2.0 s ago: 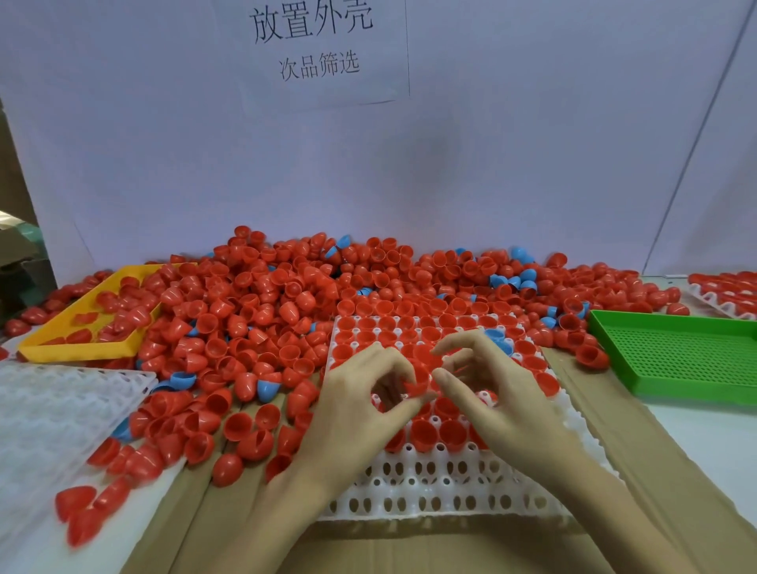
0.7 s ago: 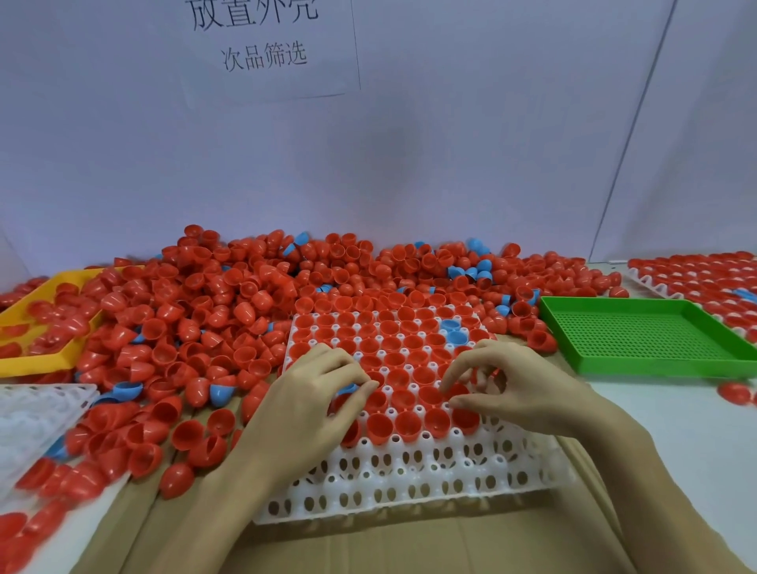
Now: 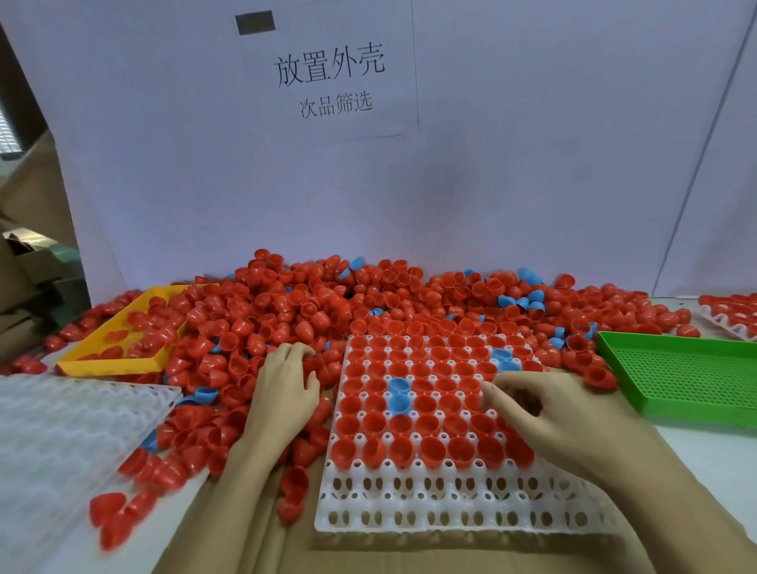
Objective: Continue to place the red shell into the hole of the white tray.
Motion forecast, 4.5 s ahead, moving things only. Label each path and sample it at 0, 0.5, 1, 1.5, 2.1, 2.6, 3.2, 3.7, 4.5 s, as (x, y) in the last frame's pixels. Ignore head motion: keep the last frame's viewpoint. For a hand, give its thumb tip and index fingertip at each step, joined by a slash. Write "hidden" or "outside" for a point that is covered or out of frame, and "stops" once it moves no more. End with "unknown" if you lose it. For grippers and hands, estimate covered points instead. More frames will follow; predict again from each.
red plastic shell: hidden hidden (424, 393) (441, 382) (419, 395) (427, 396) (437, 398) (430, 394) (535, 402)
red plastic shell: hidden hidden (415, 421) (417, 390) (421, 420) (436, 403) (455, 384) (448, 400) (549, 389)
left hand: (312, 371)/(314, 350) (312, 345)/(321, 328) (416, 385)/(426, 369) (424, 396)/(437, 361) (338, 362)/(325, 340) (431, 403)/(428, 377) (430, 394)/(437, 385) (421, 373)/(430, 373) (371, 345)/(388, 372)
right hand: (484, 386)/(492, 415) (495, 375)/(490, 411) (433, 398)/(427, 372) (441, 396)/(445, 372) (468, 376)/(454, 373) (467, 381)/(452, 383) (454, 389)/(443, 365) (446, 404)/(430, 379) (543, 386)/(532, 377)

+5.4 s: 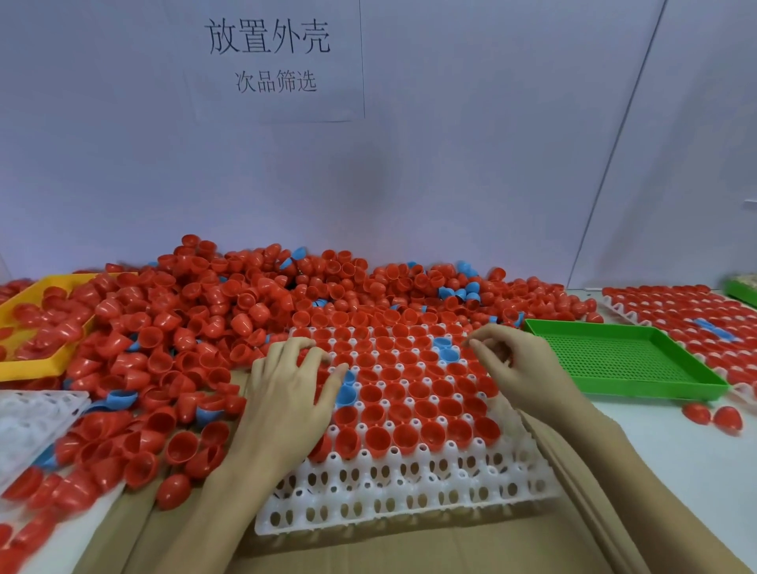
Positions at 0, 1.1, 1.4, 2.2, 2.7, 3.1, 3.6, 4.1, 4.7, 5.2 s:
red plastic shell: hidden hidden (395, 309) (404, 358) (380, 372) (376, 367) (372, 361) (381, 371) (381, 371) (385, 379)
red plastic shell: hidden hidden hidden (328, 373) (263, 362) (334, 382) (361, 389) (362, 373) (359, 368) (370, 387)
left hand: (340, 368)/(329, 368) (329, 357)/(320, 373) (356, 369)/(355, 348) (323, 331)/(342, 352) (252, 324)/(282, 325) (337, 346)/(336, 336) (360, 364)/(372, 351) (358, 357)/(371, 362) (358, 369)/(359, 350) (386, 397)/(381, 361)
right hand: (474, 346)/(464, 349) (424, 279)/(421, 270) (411, 320)/(405, 303) (408, 346)/(394, 347) (377, 379)/(384, 361) (367, 382)/(354, 346) (369, 383)/(373, 351) (387, 359)/(378, 359) (384, 378)/(381, 352) (386, 382)/(376, 367)

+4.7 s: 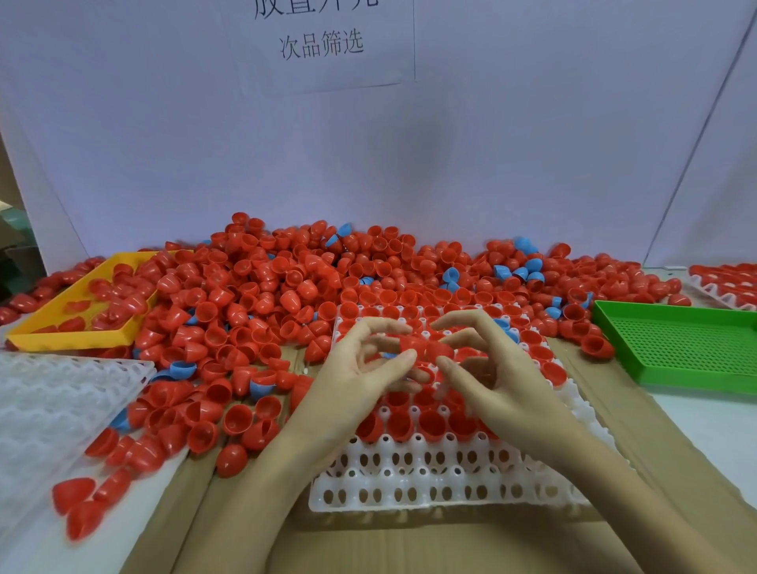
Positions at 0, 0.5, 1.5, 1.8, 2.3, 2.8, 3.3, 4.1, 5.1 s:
red plastic shell: (439, 353) (443, 361) (584, 418) stops
red plastic shell: (413, 349) (426, 369) (572, 395) (567, 390) stops
red plastic shell: hidden hidden hidden hidden hidden hidden hidden (410, 332) (416, 363)
left hand: (412, 349)/(412, 330) (442, 380)/(438, 342) (375, 355)/(352, 332) (376, 355)/(351, 330) (372, 348)/(359, 326) (348, 332)/(339, 323) (348, 327)/(343, 321) (402, 348)/(407, 314) (412, 336)/(413, 351)
right hand: (439, 360)/(437, 332) (441, 364)/(430, 348) (570, 403)/(564, 399) (564, 399)/(557, 396) (527, 315)/(523, 321) (428, 271)/(420, 262) (397, 284)/(375, 278) (427, 376)/(421, 367) (448, 352)/(431, 341)

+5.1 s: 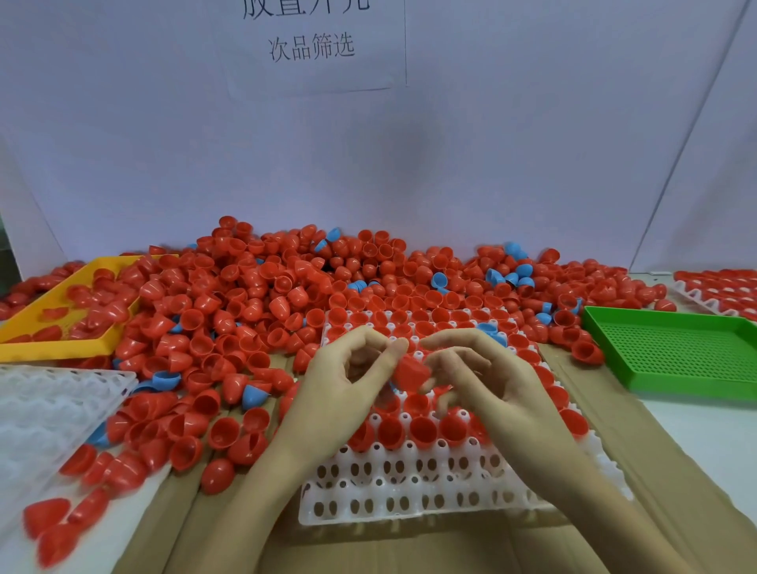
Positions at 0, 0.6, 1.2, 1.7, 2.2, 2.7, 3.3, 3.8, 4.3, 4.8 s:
red plastic shell: (409, 373) (415, 376) (326, 449) (324, 505) stops
red plastic shell: hidden (427, 363) (319, 427) (324, 467) stops
left hand: (405, 345)/(405, 360) (407, 379)/(411, 345) (329, 443)/(326, 431) (324, 504)/(330, 477) (266, 360)/(280, 341) (287, 376)/(312, 347) (315, 387)/(316, 369) (340, 359)/(343, 323) (289, 323)/(284, 308) (308, 297)/(305, 278)
right hand: (441, 362)/(424, 351) (438, 365)/(430, 336) (434, 379)/(415, 366) (438, 379)/(420, 367) (444, 373)/(427, 364) (448, 371)/(431, 365) (444, 375)/(425, 369) (448, 371)/(433, 357) (444, 374)/(425, 366) (449, 364)/(433, 358)

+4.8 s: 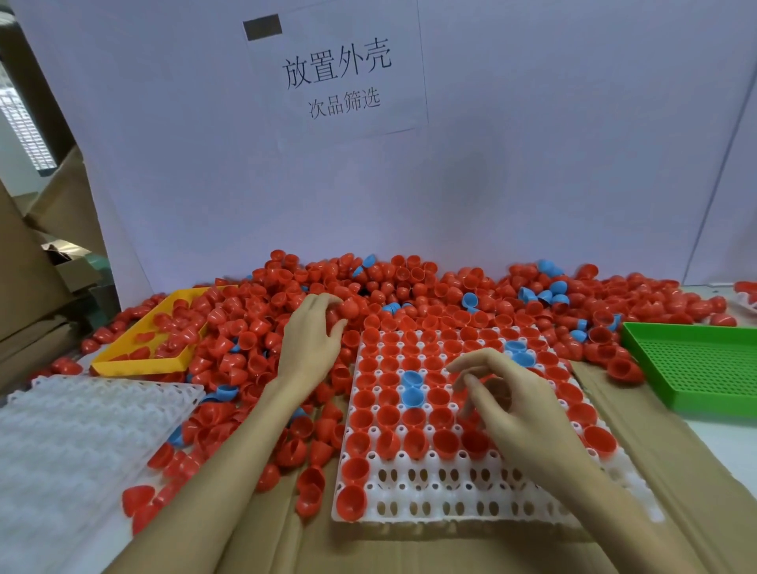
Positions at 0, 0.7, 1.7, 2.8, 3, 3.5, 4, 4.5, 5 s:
red plastic shell: hidden (394, 372) (414, 366) (420, 394) (433, 412) (425, 405) (424, 421) (395, 482) (386, 502)
red plastic shell: (348, 309) (429, 369) (447, 376) (441, 371) (432, 376) (431, 377) (413, 393) (385, 450) (386, 469)
left hand: (343, 319)/(340, 302) (415, 388)/(410, 338) (422, 381)/(411, 341) (423, 365)/(439, 398) (428, 385)/(454, 408) (423, 370)/(439, 419) (338, 358)/(336, 378) (363, 365)/(357, 366) (364, 366)/(359, 365)
right hand: (468, 379)/(451, 373) (443, 393)/(444, 362) (438, 399)/(443, 362) (443, 390)/(457, 353) (438, 386)/(451, 375) (431, 396)/(433, 375) (433, 416)/(421, 398) (397, 467)/(385, 457) (383, 479)/(384, 464)

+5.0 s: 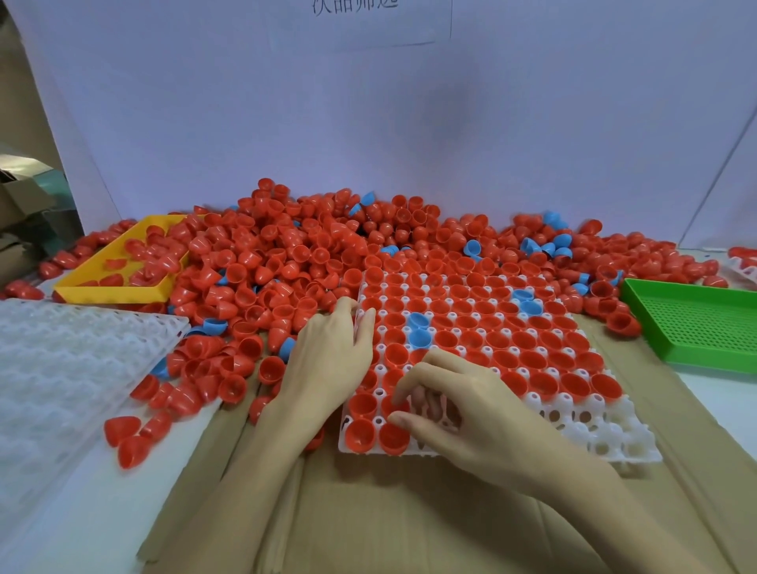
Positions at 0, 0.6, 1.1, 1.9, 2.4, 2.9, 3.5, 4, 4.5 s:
red plastic shell: hidden hidden hidden hidden hidden hidden (472, 331) (459, 379) (464, 404)
left hand: (369, 304)/(361, 305) (337, 299)/(340, 305) (327, 310)/(331, 299) (337, 289)/(338, 286) (318, 264)/(327, 248) (346, 243)/(349, 244) (458, 335)/(456, 315) (489, 424)/(483, 376) (467, 390)/(469, 379)
right hand: (394, 416)/(393, 402) (428, 360)/(420, 368) (478, 320)/(464, 346) (455, 339)/(435, 355) (468, 328)/(460, 359) (472, 329)/(455, 359) (492, 308)/(482, 272) (484, 323)/(467, 317) (487, 325)/(468, 322)

